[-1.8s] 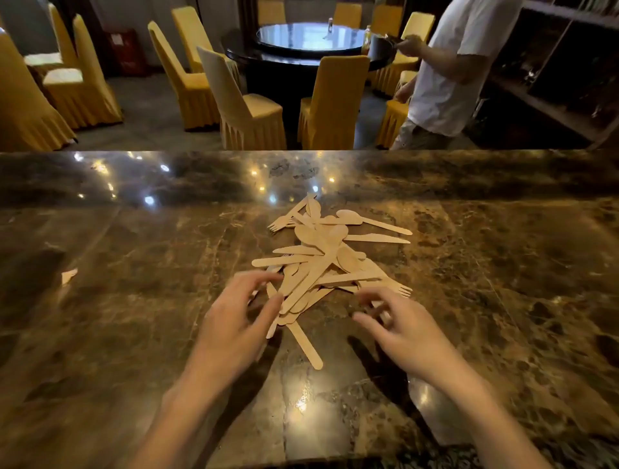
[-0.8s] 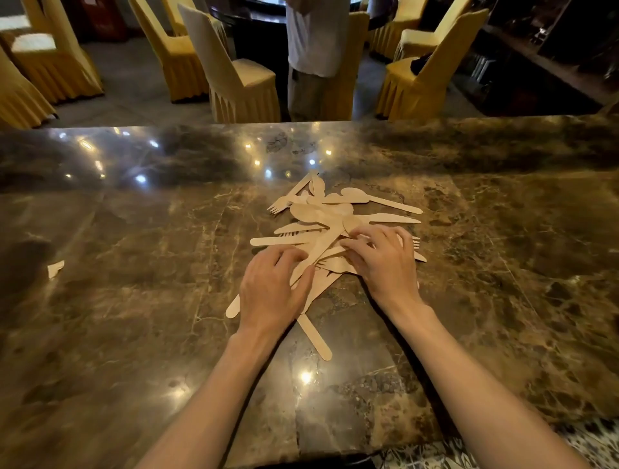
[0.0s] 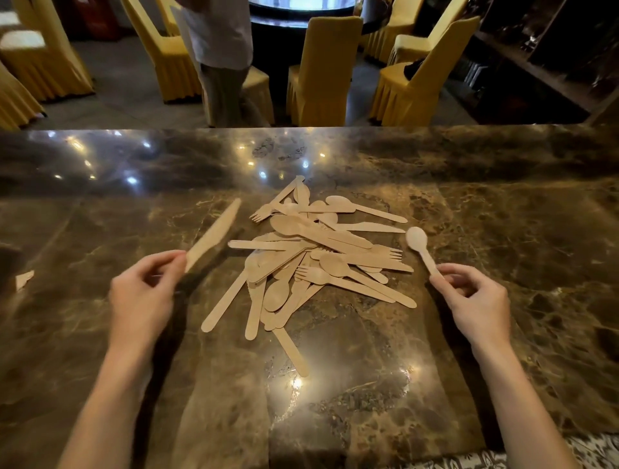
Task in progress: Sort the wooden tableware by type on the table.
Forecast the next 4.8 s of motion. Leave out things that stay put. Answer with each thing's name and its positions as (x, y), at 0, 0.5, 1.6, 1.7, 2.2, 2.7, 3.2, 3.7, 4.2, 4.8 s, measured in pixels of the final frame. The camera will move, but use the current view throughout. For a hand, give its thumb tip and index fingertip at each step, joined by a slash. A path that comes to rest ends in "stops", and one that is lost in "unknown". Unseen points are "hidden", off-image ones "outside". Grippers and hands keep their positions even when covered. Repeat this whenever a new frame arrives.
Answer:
wooden knife: (205, 244) (182, 274) (187, 277) stops
wooden spoon: (429, 264) (452, 271) (448, 278) stops
wooden fork: (345, 284) (345, 284) (344, 328) (329, 379) (330, 395) stops
pair of wooden forks: (282, 259) (282, 259) (283, 258) (284, 257) (223, 269) (105, 278) (290, 326) (320, 367) stops
wooden spoon: (311, 233) (311, 233) (311, 233) (311, 233) (311, 233) (311, 233) (308, 261) (333, 240) (452, 277) (452, 270)
wooden knife: hidden hidden hidden hidden (245, 263) (245, 263) (245, 263) (245, 263) (262, 266) (230, 238)
left hand: (183, 255)/(188, 250) (163, 280)/(166, 285) (281, 264)/(273, 251) (278, 260)/(272, 249) (199, 278)/(198, 267) (96, 313)/(88, 295) (255, 336)/(265, 332) (298, 357)/(307, 341) (254, 261)/(254, 248) (235, 231)/(232, 218)
right hand: (433, 272)/(435, 266) (442, 284)/(445, 281) (346, 334)/(343, 323) (320, 395)/(324, 382) (297, 341)/(295, 327) (360, 271)/(359, 262) (332, 257)/(330, 248) (358, 247)/(355, 240) (454, 292)/(455, 284) (391, 299)/(393, 288)

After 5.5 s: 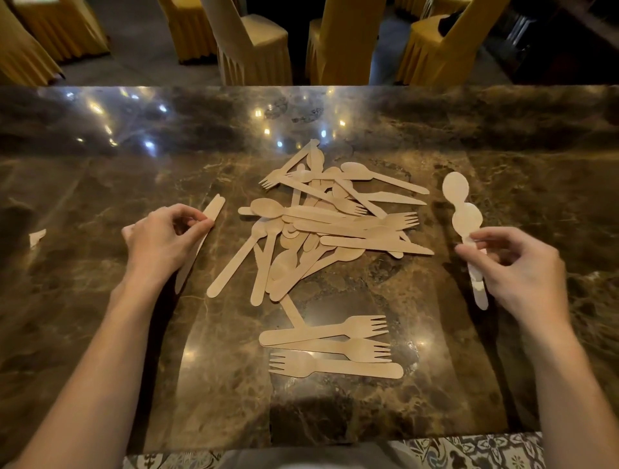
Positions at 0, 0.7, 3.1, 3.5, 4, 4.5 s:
wooden spoon: (465, 220) (486, 243) stops
wooden spoon: (298, 213) (305, 206) (508, 256) stops
wooden knife: (377, 245) (377, 244) (189, 231) stops
wooden spoon: hidden hidden hidden (459, 216) (469, 238) (469, 238)
wooden knife: hidden hidden (295, 203) (289, 205) (295, 202) (196, 219)
left hand: (216, 215)/(210, 217) (294, 206)/(298, 194) (447, 213)/(458, 198) (260, 209)/(257, 197) (281, 210)/(275, 206) (192, 223)/(184, 228)
right hand: (456, 246)/(468, 234) (435, 248)/(442, 238) (381, 203)/(405, 231) (456, 246)/(472, 246) (466, 260)/(481, 264) (396, 207)/(400, 195)

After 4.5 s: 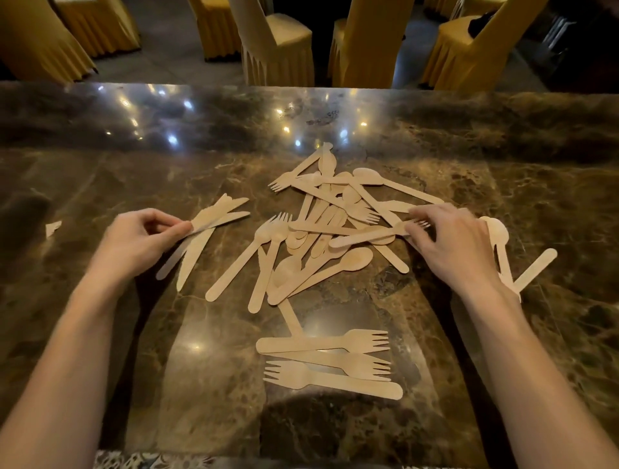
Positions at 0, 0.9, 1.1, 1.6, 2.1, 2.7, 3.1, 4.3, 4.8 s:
wooden knife: (198, 221) (199, 245) stops
wooden fork: (379, 233) (306, 305) (320, 346) (319, 343) (320, 341) (321, 339) hidden hidden hidden
wooden fork: (268, 264) (270, 258) (267, 259) (274, 255) (328, 368) (317, 381) (317, 381) hidden hidden
wooden fork: hidden (321, 280) (321, 280) (321, 280) (324, 278) (339, 289) (335, 342) hidden (350, 354)
wooden fork: (243, 259) (243, 259) (243, 259) (243, 259) (243, 259) (243, 259) (246, 252) (336, 378) (332, 375)
wooden spoon: (329, 273) (329, 273) (329, 273) (329, 273) (329, 273) (329, 273) (329, 273) (322, 282) (488, 250)
left hand: (197, 223)/(189, 228) (282, 251)/(266, 239) (279, 250)/(265, 237) (277, 258)/(275, 254) (332, 360)/(326, 355) (271, 285)/(264, 282) (251, 253)/(242, 244) (350, 348)/(345, 342) (285, 304)/(304, 292)
right hand: (407, 218)/(412, 205) (354, 318)/(355, 307) (360, 345)/(363, 336) (370, 329)/(373, 319) (338, 278)/(326, 266) (338, 301)/(332, 291) (326, 360)/(331, 329) (315, 280)/(309, 270) (480, 236)/(488, 230)

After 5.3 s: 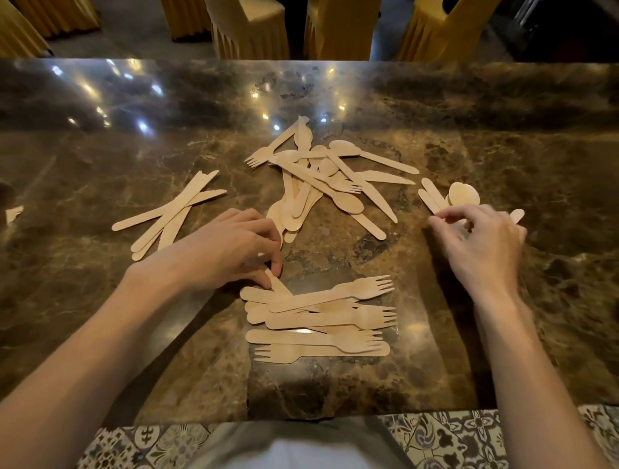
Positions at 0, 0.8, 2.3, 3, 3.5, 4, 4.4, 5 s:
wooden spoon: (447, 218) (455, 228) (455, 228) (455, 228) (455, 228) hidden hidden hidden
wooden knife: (270, 275) (175, 201) (202, 219) stops
wooden spoon: (320, 187) (320, 187) (319, 185) (305, 186) (492, 206) (461, 225) (463, 214) (464, 221)
wooden fork: (318, 175) (318, 175) (318, 175) (318, 175) (318, 189) (314, 183) (323, 212) (343, 332)
wooden knife: (362, 219) (362, 219) (362, 219) (362, 219) (362, 219) (362, 219) (362, 219) (343, 208)
left hand: (276, 282)/(286, 270) (190, 200)/(181, 199) (301, 212)/(279, 200) (317, 207)/(296, 189) (303, 183)/(301, 172) (291, 185)/(301, 167) (308, 224)/(315, 212) (312, 302)/(321, 296)
right hand: (427, 215)/(431, 215) (275, 335)/(281, 277) (339, 186)/(338, 180) (326, 194)/(327, 178) (493, 211)/(497, 204) (461, 221)/(465, 219) (426, 202)/(428, 196) (357, 218)/(363, 219)

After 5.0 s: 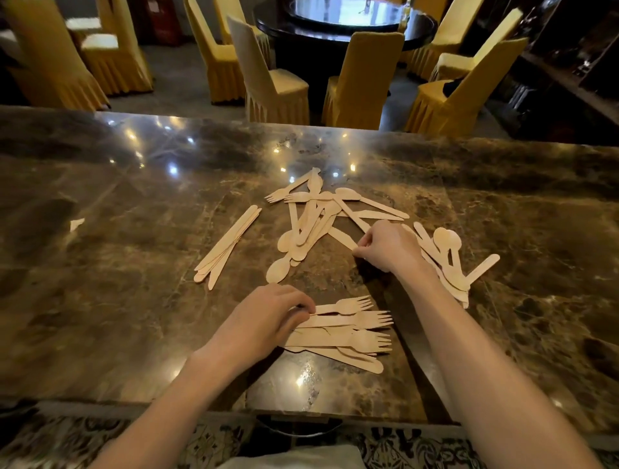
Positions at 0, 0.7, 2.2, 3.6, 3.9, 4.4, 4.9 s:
wooden fork: (334, 338) (331, 358) stops
wooden knife: (340, 237) (304, 258) (232, 246) stops
wooden knife: (357, 219) (357, 219) (227, 216) hidden hidden (226, 237) (226, 237)
wooden spoon: (370, 202) (370, 202) (370, 200) (464, 263) stops
pair of wooden forks: hidden hidden (308, 188) (323, 193) (318, 180) (304, 144) (329, 264)
left hand: (309, 311)/(317, 308) (308, 236)/(314, 237) (223, 213)/(223, 212) (315, 194)/(307, 192) (316, 188)/(312, 192) (292, 151)/(298, 155) (314, 264)/(318, 258)
right hand: (353, 249)/(359, 251) (296, 259)/(310, 249) (390, 200)/(392, 196) (465, 272)/(468, 280) (465, 264)/(469, 276) (457, 242)/(462, 253) (398, 217)/(401, 220)

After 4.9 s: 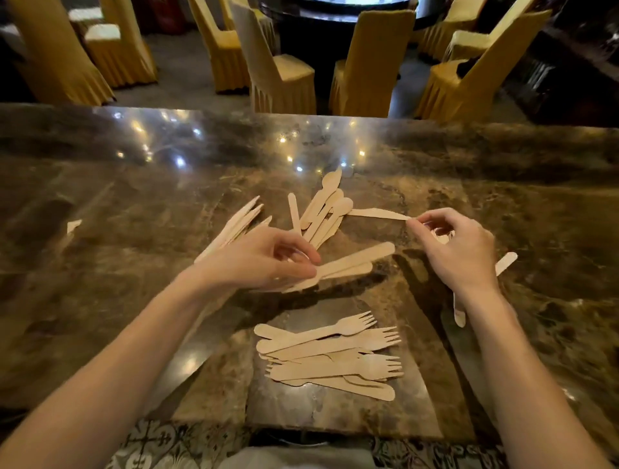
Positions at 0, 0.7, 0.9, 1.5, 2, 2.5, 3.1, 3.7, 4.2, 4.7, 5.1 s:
pair of wooden forks: (334, 269) (339, 316) (340, 316) (333, 320) stops
pair of wooden spoons: (327, 219) (315, 233) (316, 235) (326, 240) (429, 212) (478, 266) (477, 275) hidden hidden (471, 268) (471, 268)
wooden knife: (324, 200) (324, 200) (324, 200) (324, 200) (324, 200) (324, 200) (338, 196) (343, 197) (266, 179) (233, 230) (216, 231)
wooden knife: (373, 213) (373, 213) (373, 213) (373, 213) (373, 213) (373, 213) (373, 213) (371, 213) (391, 189) (302, 220) (224, 238)
left hand: (316, 270)/(321, 264) (330, 311)/(334, 311) (314, 300)/(318, 298) (286, 248)/(287, 241) (303, 231)/(300, 222) (317, 208)/(311, 199) (333, 202)/(325, 202) (335, 200)/(329, 197) (259, 196)/(259, 193) (234, 241)/(226, 235) (213, 257)/(208, 257)
right hand: (408, 216)/(412, 219) (324, 235)/(305, 225) (326, 235)/(311, 227) (338, 239)/(332, 232) (421, 188)/(436, 170) (462, 242)/(488, 225) (444, 231)/(459, 221) (384, 209)/(389, 202) (399, 193)/(406, 190) (318, 219)/(321, 217) (242, 220)/(243, 219)

